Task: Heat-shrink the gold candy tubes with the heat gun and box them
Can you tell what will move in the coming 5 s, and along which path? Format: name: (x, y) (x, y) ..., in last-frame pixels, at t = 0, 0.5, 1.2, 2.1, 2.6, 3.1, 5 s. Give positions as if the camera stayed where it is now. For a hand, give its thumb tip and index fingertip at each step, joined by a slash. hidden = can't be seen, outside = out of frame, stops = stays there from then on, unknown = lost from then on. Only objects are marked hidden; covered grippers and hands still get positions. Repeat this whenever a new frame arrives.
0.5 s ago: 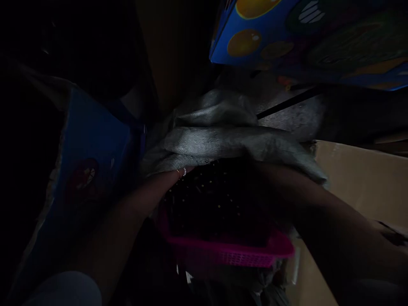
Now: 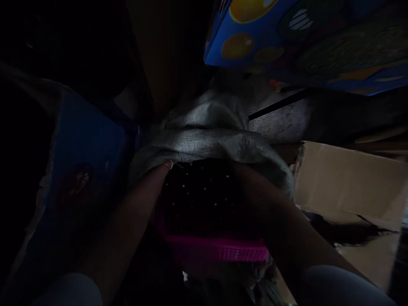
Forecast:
pink plastic basket: (214, 229) (214, 229) (214, 229) (191, 218) (191, 217) (215, 220) hidden
batch of black candy tubes: hidden (202, 215) (189, 222) (191, 219) (189, 224) (219, 256) hidden

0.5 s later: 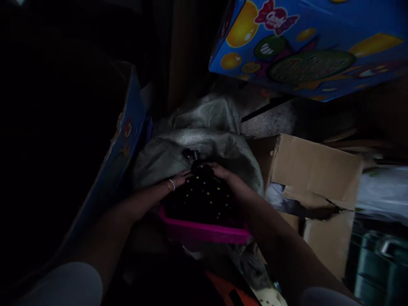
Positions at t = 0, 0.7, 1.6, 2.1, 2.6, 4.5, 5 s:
pink plastic basket: (203, 214) (203, 214) (190, 204) (189, 202) (211, 195) (133, 185) (122, 198)
batch of black candy tubes: (201, 194) (190, 198) (191, 198) (189, 202) (215, 210) (35, 299) hidden
left hand: (197, 180)/(198, 175) (185, 234)/(194, 218) unknown
right hand: (200, 166)/(199, 170) (198, 226)/(197, 211) (206, 237)/(205, 233) (207, 243)/(206, 237) (240, 249)/(241, 226) unknown

